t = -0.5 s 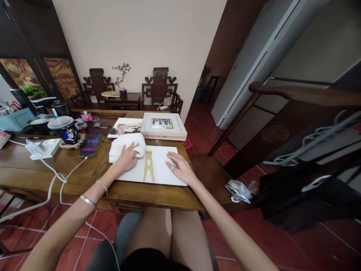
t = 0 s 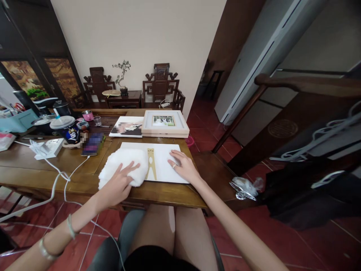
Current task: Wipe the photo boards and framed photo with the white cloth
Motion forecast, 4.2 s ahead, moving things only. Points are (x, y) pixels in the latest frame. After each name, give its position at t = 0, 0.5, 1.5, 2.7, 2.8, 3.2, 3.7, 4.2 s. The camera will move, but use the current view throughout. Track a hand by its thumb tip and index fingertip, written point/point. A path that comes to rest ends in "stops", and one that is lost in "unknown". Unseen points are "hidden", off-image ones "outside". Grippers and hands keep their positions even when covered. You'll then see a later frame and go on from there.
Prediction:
folded white cloth: (125, 167) (147, 145) (152, 151) (167, 167) (165, 178) (154, 146) (155, 144) (154, 176)
left hand: (127, 183)/(134, 186) (153, 156)/(158, 156) (161, 165)/(164, 164) (180, 190)/(181, 184) (180, 200)/(179, 194) (161, 156)/(166, 155) (161, 151)/(166, 153) (168, 186)/(169, 184)
right hand: (169, 160)/(167, 154) (172, 159)/(168, 153) (174, 160)/(167, 153) (184, 150)/(178, 146) (182, 151)/(175, 148) (174, 159)/(169, 155) (175, 159)/(169, 155) (176, 162)/(168, 155)

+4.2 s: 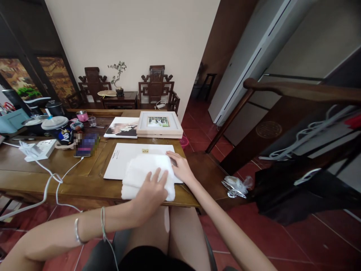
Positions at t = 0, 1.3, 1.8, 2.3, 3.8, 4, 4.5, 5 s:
folded white cloth: (148, 177) (132, 145) (140, 164) hidden (118, 165) (121, 146) (113, 172) (115, 148)
left hand: (162, 186)/(163, 184) (132, 155)/(141, 157) (141, 178)/(149, 181) unknown

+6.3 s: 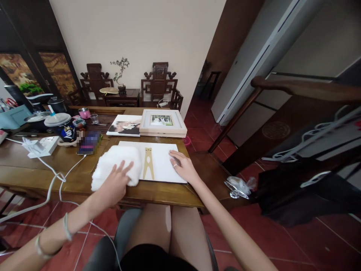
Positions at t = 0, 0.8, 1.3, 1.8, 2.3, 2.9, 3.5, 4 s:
folded white cloth: (117, 166) (126, 144) (121, 168) (136, 143) (145, 179) (147, 143) (149, 182) (152, 143)
left hand: (119, 184)/(126, 186) (130, 153)/(135, 154) (124, 182)/(130, 183) (151, 152)/(151, 146) (157, 198)/(160, 192) (153, 153)/(158, 151) (162, 205)/(165, 199) (157, 153)/(162, 153)

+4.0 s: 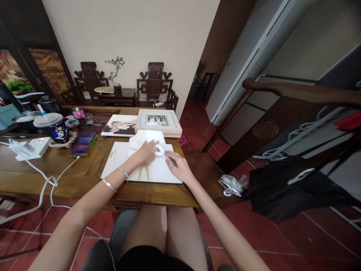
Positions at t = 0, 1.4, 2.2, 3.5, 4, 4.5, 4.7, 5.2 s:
folded white cloth: (148, 144) (154, 182) (158, 145) (145, 160) (144, 155) (145, 158) (144, 182) (133, 144)
left hand: (152, 154)/(157, 154) (165, 207)/(167, 203) (164, 151)/(165, 153) (154, 175)/(157, 172) (151, 169)/(155, 167) (155, 174)/(156, 171) (158, 202)/(159, 196) (145, 151)/(145, 149)
right hand: (167, 160)/(162, 155) (174, 151)/(166, 150) (167, 161)/(160, 157) stops

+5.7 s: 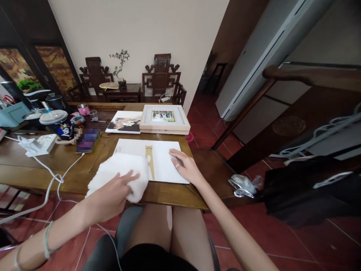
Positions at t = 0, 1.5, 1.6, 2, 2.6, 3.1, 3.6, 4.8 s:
folded white cloth: (120, 177) (124, 137) (123, 144) (116, 179) (124, 141) (118, 177) (131, 141) (148, 140)
left hand: (119, 196)/(127, 202) (127, 145)/(131, 148) unknown

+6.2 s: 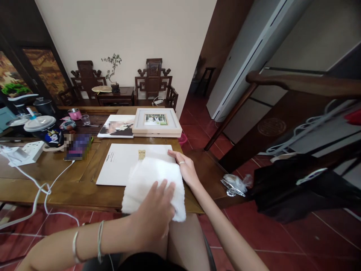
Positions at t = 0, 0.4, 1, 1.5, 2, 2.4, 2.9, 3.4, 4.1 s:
folded white cloth: (155, 188) (146, 153) (143, 145) (145, 180) (143, 146) (144, 194) (138, 143) (124, 150) (122, 152)
left hand: (169, 217)/(171, 205) (153, 161)/(157, 164) (150, 155)/(154, 155) (158, 200)/(160, 192) (151, 157)/(154, 155) (158, 215)/(162, 205) (148, 151)/(152, 151) (131, 161)/(138, 158) (127, 165)/(132, 167)
right hand: (176, 153)/(168, 151) (168, 161)/(162, 159) (168, 162)/(161, 157) stops

